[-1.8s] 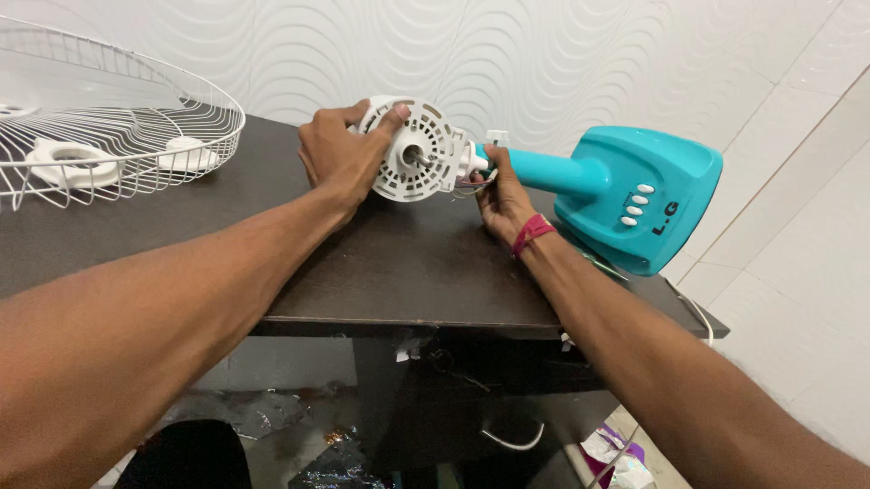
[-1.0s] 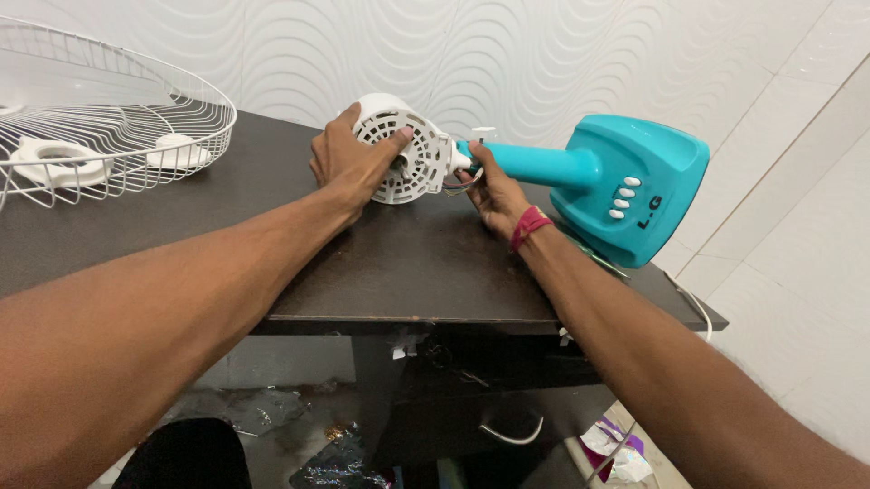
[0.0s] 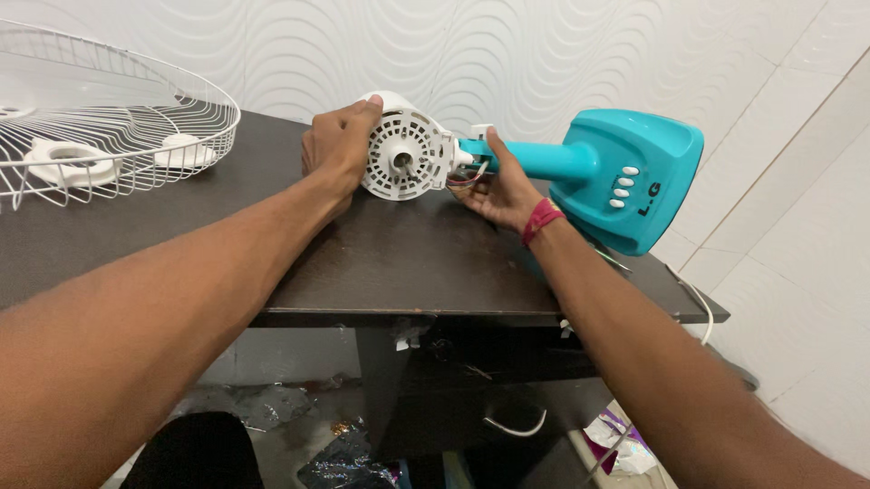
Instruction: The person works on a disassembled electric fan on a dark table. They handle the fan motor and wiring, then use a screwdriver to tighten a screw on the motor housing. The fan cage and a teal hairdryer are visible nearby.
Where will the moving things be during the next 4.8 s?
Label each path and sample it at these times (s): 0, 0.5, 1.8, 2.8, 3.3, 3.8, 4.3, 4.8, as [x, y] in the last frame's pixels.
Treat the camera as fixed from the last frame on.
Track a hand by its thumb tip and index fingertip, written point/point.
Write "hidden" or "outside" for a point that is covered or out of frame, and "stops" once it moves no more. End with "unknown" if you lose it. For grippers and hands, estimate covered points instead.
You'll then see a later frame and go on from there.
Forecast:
white fan motor housing: [402, 148] [402, 149] [398, 144] [392, 140] [390, 136] [372, 126] [358, 120] [378, 124]
teal fan base with neck: [612, 175] [613, 178] [612, 173] [619, 177] [617, 177] [642, 185] [622, 181] [620, 182]
left hand: [374, 108]/[366, 113] [371, 109]/[367, 115] [424, 161]/[364, 62] [410, 133]/[420, 107] [384, 127]/[406, 95] [360, 109]/[387, 81] [343, 107]/[367, 77] [358, 102]/[380, 78]
right hand: [492, 130]/[460, 164] [454, 186]/[447, 186] [458, 164]/[449, 165] [480, 137]/[458, 142] [476, 134]/[451, 138] [500, 147]/[480, 155] [463, 138]/[452, 146] [454, 137]/[441, 156]

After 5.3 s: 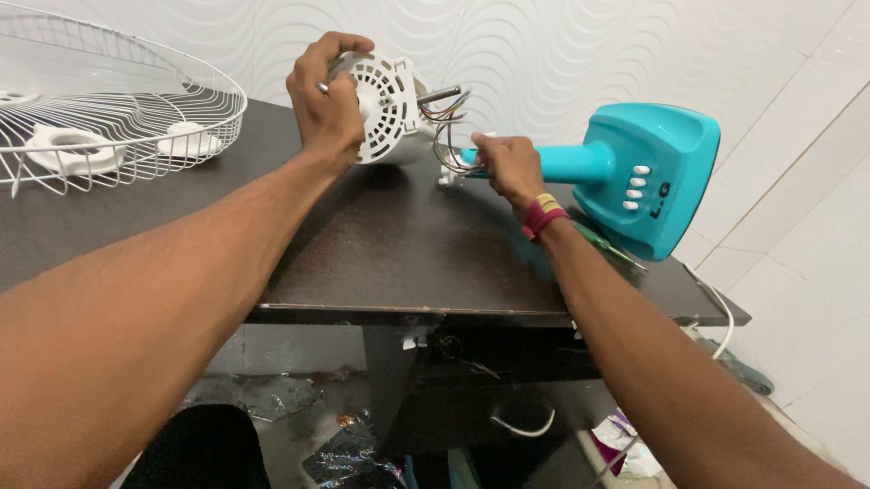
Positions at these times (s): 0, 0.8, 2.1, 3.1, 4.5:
white fan motor housing: [377, 109] [386, 113] [411, 131] stops
left hand: [345, 84]/[366, 54] [354, 95]/[379, 63] [387, 118]/[420, 84] stops
right hand: [478, 135]/[481, 164] [446, 130]/[440, 114] [453, 154]/[459, 129] [499, 160]/[491, 180] [464, 159]/[467, 150]

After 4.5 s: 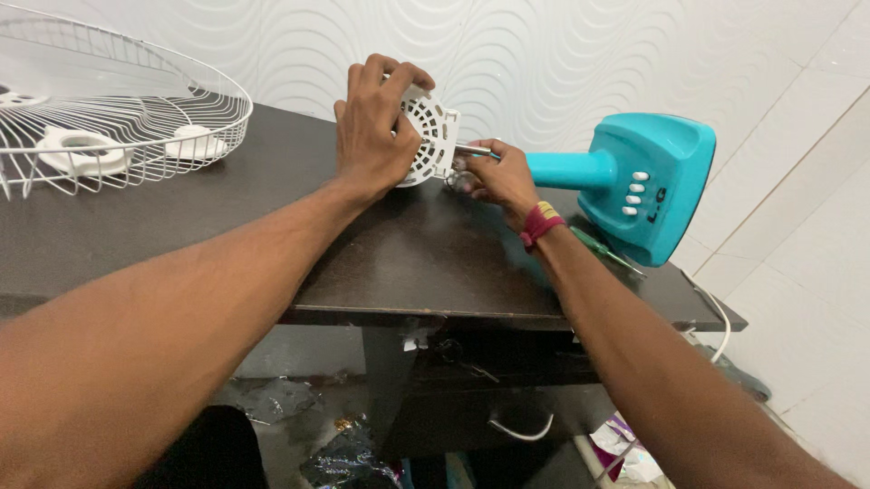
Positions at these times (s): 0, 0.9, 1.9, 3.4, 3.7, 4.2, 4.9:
left hand: [393, 122]/[427, 89] [399, 128]/[431, 94] [398, 125]/[429, 96] [409, 138]/[443, 106] [406, 136]/[435, 99] [412, 150]/[442, 112] [397, 134]/[419, 99]
right hand: [463, 161]/[466, 153] [462, 164]/[467, 144] [458, 151]/[470, 145] [483, 179]/[453, 159] [507, 170]/[482, 141] [530, 155]/[551, 183] [562, 141]/[535, 154]

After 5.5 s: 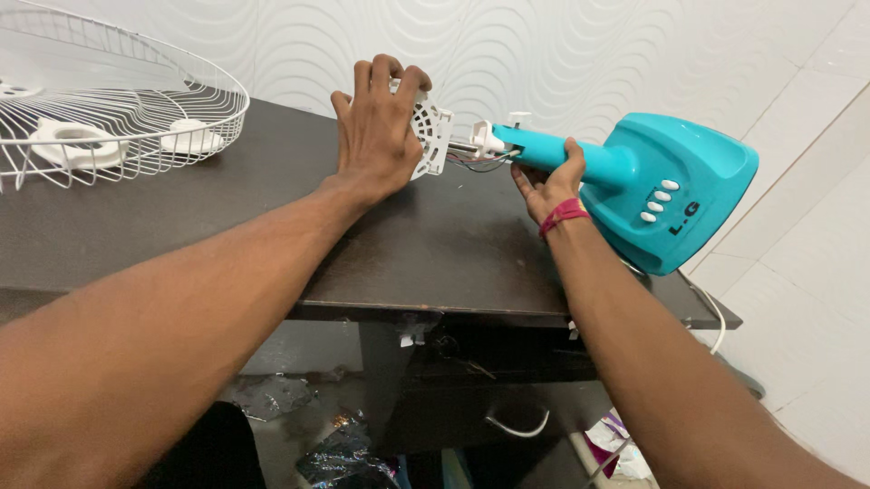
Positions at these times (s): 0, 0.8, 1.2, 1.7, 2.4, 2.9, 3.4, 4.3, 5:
teal fan base with neck: [648, 186] [646, 188] [634, 182] [617, 171] stops
left hand: [395, 125]/[421, 90] [396, 124]/[418, 89] [392, 125]/[416, 89] [405, 128]/[421, 90] [423, 143]/[423, 92] stops
right hand: [573, 139]/[543, 146] [569, 141]/[542, 153] [555, 134]/[532, 149] [526, 126]/[512, 145] [476, 147]/[477, 146] [463, 156]/[461, 161] [457, 144]/[451, 165] [451, 157]/[453, 162] [459, 173]/[450, 160]

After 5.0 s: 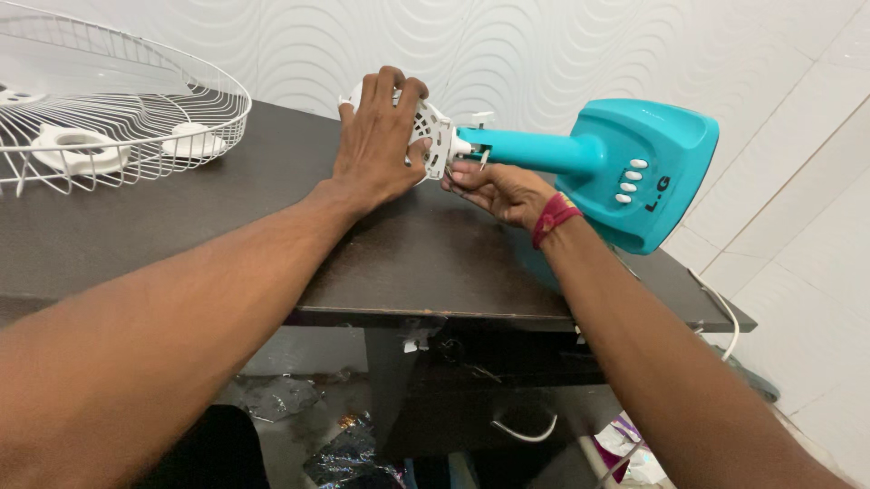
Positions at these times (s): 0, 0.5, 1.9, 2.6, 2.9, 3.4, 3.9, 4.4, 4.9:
white fan motor housing: [404, 133] [403, 132] [401, 133] [400, 134] [402, 134] [403, 134] [423, 101] [423, 101] [433, 90]
left hand: [419, 149]/[420, 98] [418, 149]/[419, 96] [406, 89]/[368, 86] [357, 81]/[376, 96] [374, 100]/[375, 134] [381, 96]/[371, 134] [371, 61]/[384, 105] [415, 108]/[366, 74] [432, 167]/[384, 44]
right hand: [458, 177]/[449, 165] [458, 166]/[454, 163] [533, 144]/[512, 163] [530, 141]/[509, 166] [483, 136]/[485, 158] [417, 187]/[433, 89] [442, 149]/[480, 74] [441, 156]/[472, 82] [460, 130]/[486, 86]

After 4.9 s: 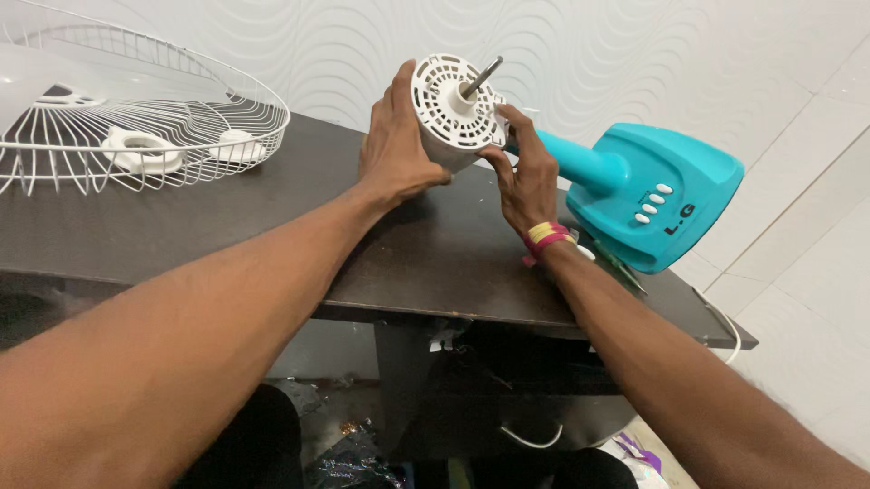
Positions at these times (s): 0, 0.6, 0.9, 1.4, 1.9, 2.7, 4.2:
white fan motor housing: [454, 109] [454, 111] [452, 114] [449, 111] [447, 116] [420, 158] [429, 160]
teal fan base with neck: [638, 190] [636, 195] [636, 197] [631, 173] [633, 178] [639, 164] [637, 198]
left hand: [449, 181]/[410, 64] [463, 169]/[414, 62] [467, 172]/[417, 70] [470, 156]/[414, 70] [453, 175]/[418, 74] [387, 176]/[395, 107] [384, 173]/[377, 118]
right hand: [478, 147]/[505, 107] [498, 198]/[538, 137] [526, 182]/[543, 141] [543, 187]/[531, 152] [545, 196]/[531, 158] [525, 205]/[515, 165] [487, 196]/[505, 131]

